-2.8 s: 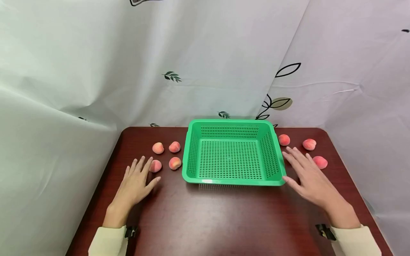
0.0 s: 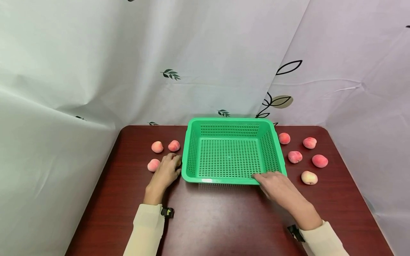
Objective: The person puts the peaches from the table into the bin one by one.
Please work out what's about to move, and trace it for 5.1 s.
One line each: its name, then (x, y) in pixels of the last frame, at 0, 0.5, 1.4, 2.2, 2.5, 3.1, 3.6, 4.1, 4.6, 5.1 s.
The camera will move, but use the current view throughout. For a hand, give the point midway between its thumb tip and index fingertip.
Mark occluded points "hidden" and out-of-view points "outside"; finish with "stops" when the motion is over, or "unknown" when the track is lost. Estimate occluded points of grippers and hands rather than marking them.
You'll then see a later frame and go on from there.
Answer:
red and yellow peach: hidden hidden (169, 151) hidden hidden hidden hidden (209, 131) hidden hidden
left hand: (176, 166) (175, 166) (168, 154) (174, 143) (178, 139) (193, 132) (203, 132) (204, 135) (206, 137) (207, 141)

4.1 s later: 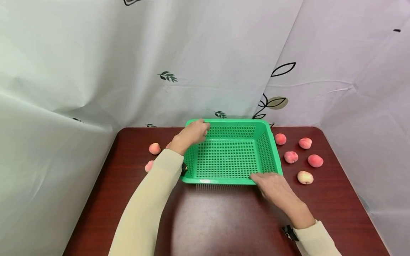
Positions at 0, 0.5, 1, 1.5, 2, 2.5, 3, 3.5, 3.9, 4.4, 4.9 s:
red and yellow peach: (206, 132) hidden hidden hidden hidden hidden hidden (203, 144) stops
left hand: (202, 136) (203, 137) (204, 142) (204, 145) (205, 146) (205, 146) (206, 144) (206, 138) (206, 134) (205, 131) (191, 131)

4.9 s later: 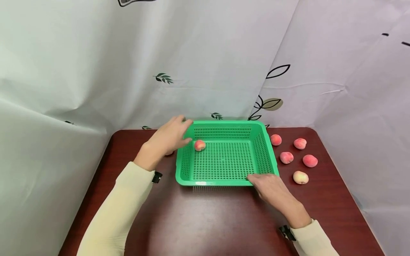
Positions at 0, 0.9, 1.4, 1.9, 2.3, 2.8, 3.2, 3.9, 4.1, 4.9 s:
pale pink peach: (148, 169) (148, 169) (148, 169) hidden hidden hidden hidden (147, 164) (148, 160) hidden
left hand: (187, 132) (150, 163) (149, 170) (152, 173) (149, 175) (147, 176) (144, 176) (142, 165) (144, 159) (158, 145)

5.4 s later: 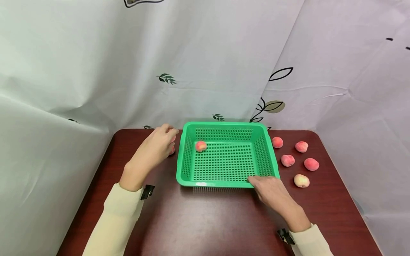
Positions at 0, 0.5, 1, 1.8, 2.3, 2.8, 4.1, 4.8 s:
left hand: (169, 139) (180, 133) (192, 130) (206, 132) (211, 134) (216, 137) (216, 148) (216, 150)

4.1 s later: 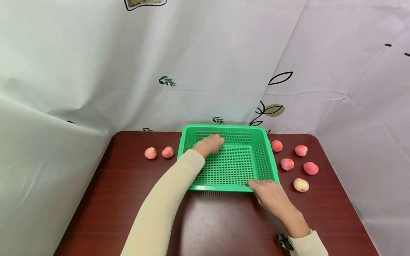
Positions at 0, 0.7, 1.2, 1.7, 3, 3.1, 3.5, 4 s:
left hand: (215, 150) (215, 153) (215, 154) (215, 153) (225, 145) (225, 144) (221, 140) (213, 132)

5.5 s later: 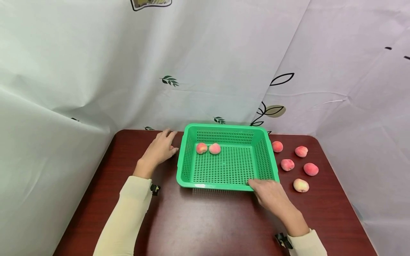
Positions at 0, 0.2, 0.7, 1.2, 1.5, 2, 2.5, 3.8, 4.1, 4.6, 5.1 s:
left hand: (172, 141) (173, 144) (175, 148) (177, 150) (177, 151) (173, 154) (172, 153) (173, 139) (178, 138) (184, 133) (194, 131)

